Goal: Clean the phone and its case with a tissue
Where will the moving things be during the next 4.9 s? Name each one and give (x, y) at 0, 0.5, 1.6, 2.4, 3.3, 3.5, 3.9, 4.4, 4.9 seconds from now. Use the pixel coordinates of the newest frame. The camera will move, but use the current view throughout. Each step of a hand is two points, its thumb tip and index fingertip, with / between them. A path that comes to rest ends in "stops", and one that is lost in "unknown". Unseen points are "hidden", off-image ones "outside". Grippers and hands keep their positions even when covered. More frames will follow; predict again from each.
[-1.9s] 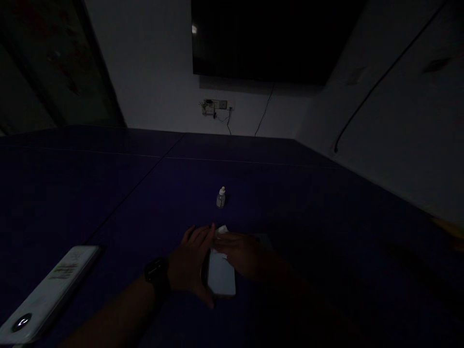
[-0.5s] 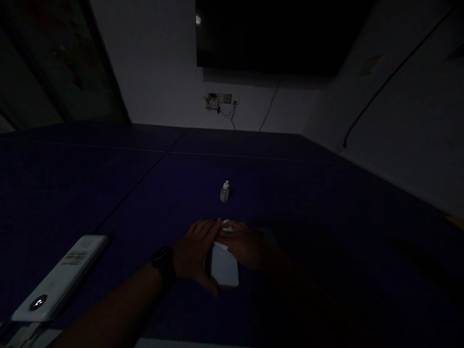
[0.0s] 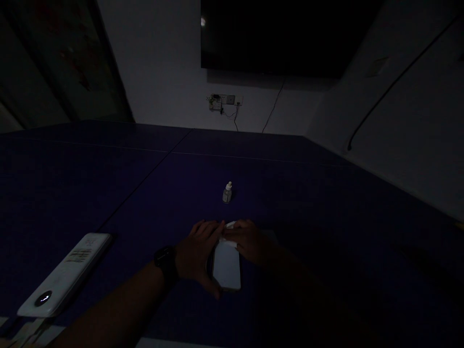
white tissue: (229, 235) (225, 237) (228, 236) (227, 237) (223, 247) (227, 245) (226, 246) (224, 248) (221, 256)
right hand: (233, 246)/(217, 243) (229, 245)/(214, 244) (233, 246)/(215, 244) (232, 245)/(216, 242) (228, 261)/(214, 256) (231, 261)/(218, 256) (231, 263)/(219, 256) (231, 264)/(216, 257) (233, 273)/(217, 266)

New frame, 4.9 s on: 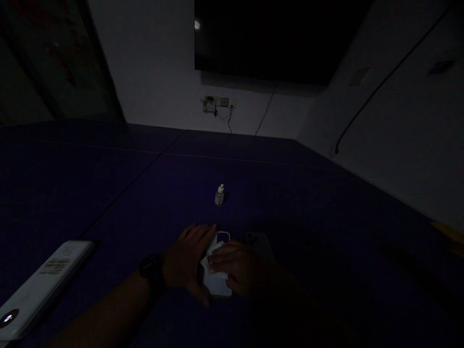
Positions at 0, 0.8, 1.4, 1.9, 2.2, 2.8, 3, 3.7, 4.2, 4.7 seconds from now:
white tissue: (213, 261) (214, 261) (218, 251) (213, 260) (225, 247) (223, 252) (225, 249) (225, 254) (225, 249) (222, 253)
right hand: (225, 278)/(208, 272) (225, 277)/(207, 270) (227, 270)/(210, 262) (224, 277)/(206, 270) (234, 261)/(222, 253) (231, 271)/(219, 263) (231, 271)/(219, 262) (232, 273)/(218, 266) (232, 270)/(220, 263) (231, 274)/(218, 266)

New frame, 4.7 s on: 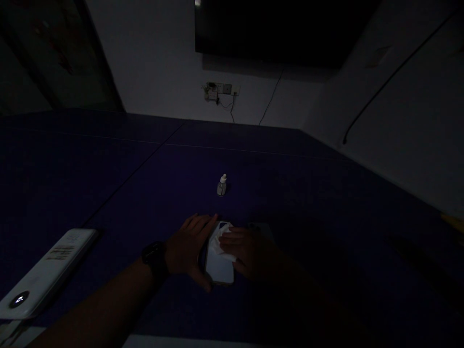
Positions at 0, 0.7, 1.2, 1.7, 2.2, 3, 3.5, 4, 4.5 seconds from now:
white tissue: (224, 242) (218, 251) (221, 251) (216, 256) (216, 264) (215, 267) (223, 266) (221, 257) (215, 255)
right hand: (233, 262)/(220, 254) (228, 270)/(211, 261) (228, 274)/(213, 269) (228, 275)/(211, 270) (220, 289)/(207, 284) (222, 287)/(208, 285) (224, 284)/(214, 285) (223, 280)/(212, 277) (223, 278)/(209, 274)

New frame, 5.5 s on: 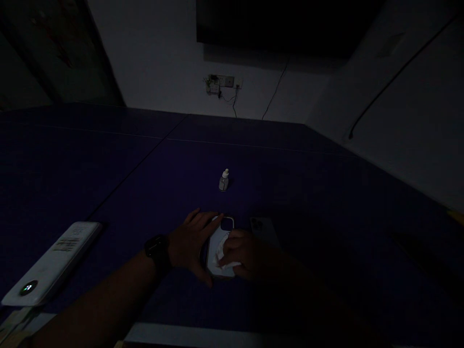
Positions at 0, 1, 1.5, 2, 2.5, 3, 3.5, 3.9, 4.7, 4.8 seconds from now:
white tissue: (225, 251) (223, 258) (225, 231) (229, 235) (230, 241) (226, 235) (230, 254) (230, 248) (229, 258) (225, 260)
right hand: (226, 272)/(215, 272) (223, 275)/(214, 276) (228, 246)/(219, 245) (231, 247)/(223, 249) (231, 253)/(225, 257) (231, 251)/(221, 253) (232, 265)/(229, 272) (232, 264)/(227, 270) (232, 267)/(228, 277) (230, 269)/(224, 277)

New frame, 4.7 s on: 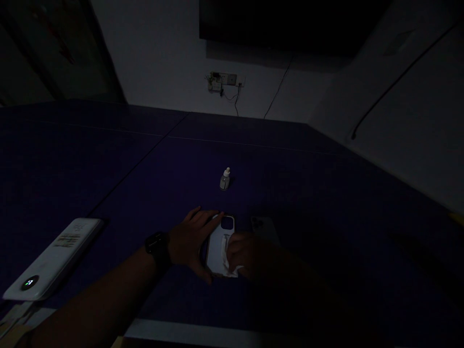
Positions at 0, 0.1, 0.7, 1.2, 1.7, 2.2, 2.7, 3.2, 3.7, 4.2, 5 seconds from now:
white tissue: (229, 256) (225, 258) (230, 251) (217, 256) (215, 255) (216, 248) (224, 247) (221, 255) (216, 252) (221, 245) (217, 241)
right hand: (232, 266)/(228, 275) (230, 268)/(224, 276) (233, 262)/(228, 273) (219, 273)/(208, 276) (218, 271)/(208, 273) (218, 267)/(209, 269) (222, 263)/(213, 267) (219, 268)/(210, 272) (220, 266)/(210, 270) (224, 257)/(212, 260) (221, 256)/(212, 256)

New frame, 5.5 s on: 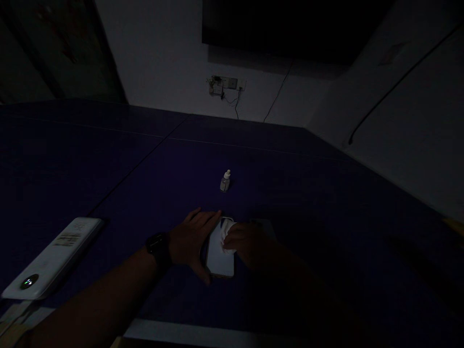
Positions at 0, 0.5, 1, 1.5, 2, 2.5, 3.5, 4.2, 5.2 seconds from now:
white tissue: (227, 236) (226, 232) (231, 230) (229, 236) (228, 258) (224, 253) (224, 250) (222, 248) (221, 235)
right hand: (230, 248)/(222, 252) (232, 244)/(223, 247) (234, 242)/(225, 246) (233, 245)/(224, 250) (236, 270)/(226, 279) (231, 264)/(222, 274) (221, 267)/(213, 271) (219, 271)/(211, 272) (218, 252)/(212, 248)

